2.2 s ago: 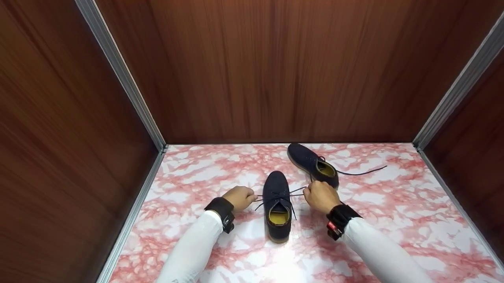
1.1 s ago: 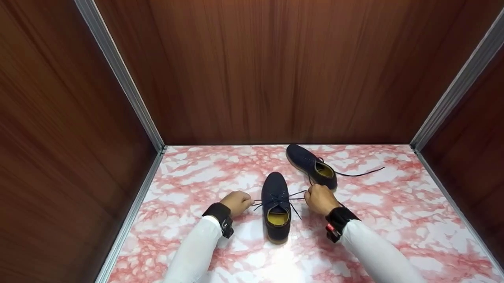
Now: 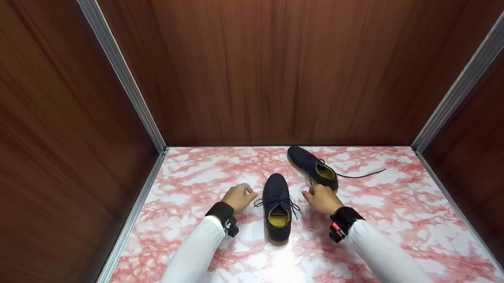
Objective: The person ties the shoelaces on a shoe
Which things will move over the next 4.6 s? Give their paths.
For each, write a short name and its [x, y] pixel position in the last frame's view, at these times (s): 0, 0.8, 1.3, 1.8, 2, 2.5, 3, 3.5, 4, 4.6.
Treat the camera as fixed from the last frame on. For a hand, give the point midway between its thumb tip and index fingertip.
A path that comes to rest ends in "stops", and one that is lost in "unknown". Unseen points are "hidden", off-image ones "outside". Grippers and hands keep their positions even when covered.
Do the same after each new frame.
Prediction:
navy lace-up shoe with yellow lining: [277, 208] [277, 207] [277, 207] [274, 201] [271, 192] [263, 179] [258, 170] stops
left hand: [259, 193] [269, 206] [274, 210] [271, 206] [267, 198] [258, 181] [253, 172] [258, 173] [259, 178] [268, 187]
right hand: [310, 194] [295, 204] [291, 207] [287, 201] [284, 192] [274, 180] [270, 174] [275, 177] [292, 179] [325, 173]

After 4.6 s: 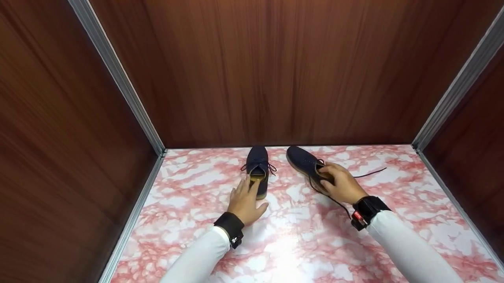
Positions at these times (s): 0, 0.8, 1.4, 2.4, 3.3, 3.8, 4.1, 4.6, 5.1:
navy lace-up shoe with yellow lining: [312, 167] [313, 172] [306, 185] [297, 195] [298, 195] [298, 199] [295, 206] [291, 211] [291, 211]
left hand: [267, 188] [274, 205] [282, 209] [293, 196] [290, 194] [275, 192] [269, 192] [262, 197] [263, 200]
right hand: [324, 174] [331, 185] [322, 198] [315, 209] [315, 208] [315, 214] [308, 229] [300, 234] [317, 201]

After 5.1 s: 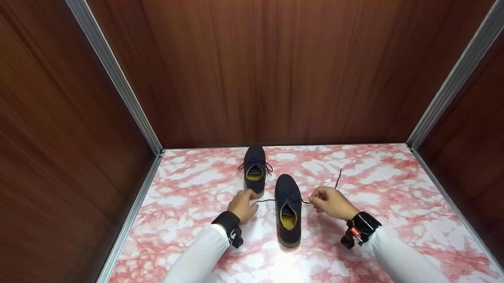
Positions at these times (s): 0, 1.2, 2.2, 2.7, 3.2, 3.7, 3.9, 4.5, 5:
left hand: [260, 198] [278, 194] [264, 179] [255, 176] [256, 172] [269, 170] [280, 171] [284, 185] [284, 184]
right hand: [314, 199] [329, 195] [333, 200] [334, 198] [334, 195] [328, 188] [326, 186] [326, 183] [323, 174]

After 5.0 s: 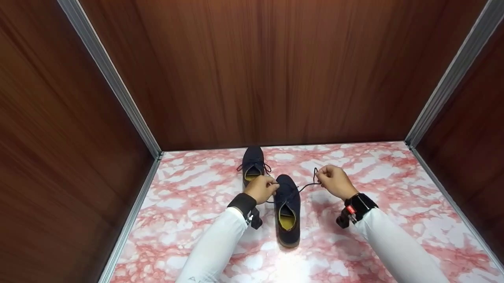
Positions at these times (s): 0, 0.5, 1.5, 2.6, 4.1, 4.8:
left hand: [282, 185] [294, 184] [298, 192] [292, 188] [281, 179] [289, 185]
right hand: [321, 174] [315, 168] [295, 162] [306, 189] [311, 193] [314, 187]

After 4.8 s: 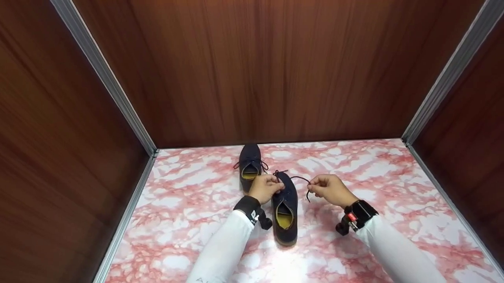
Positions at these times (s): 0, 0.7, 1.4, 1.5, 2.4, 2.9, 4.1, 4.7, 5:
right hand: [312, 185] [305, 180] [296, 192] [296, 193] [306, 189] [300, 190] [305, 184] [318, 167] [308, 168]

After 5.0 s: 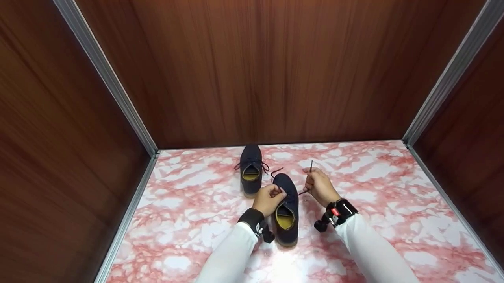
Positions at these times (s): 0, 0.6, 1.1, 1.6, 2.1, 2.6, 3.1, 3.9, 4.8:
left hand: [288, 192] [286, 190] [285, 175] [276, 167] [274, 169] [271, 174] [265, 175] [264, 184] [267, 191]
right hand: [309, 169] [304, 172] [299, 175] [298, 169] [302, 168] [308, 172] [310, 171] [314, 179] [311, 179]

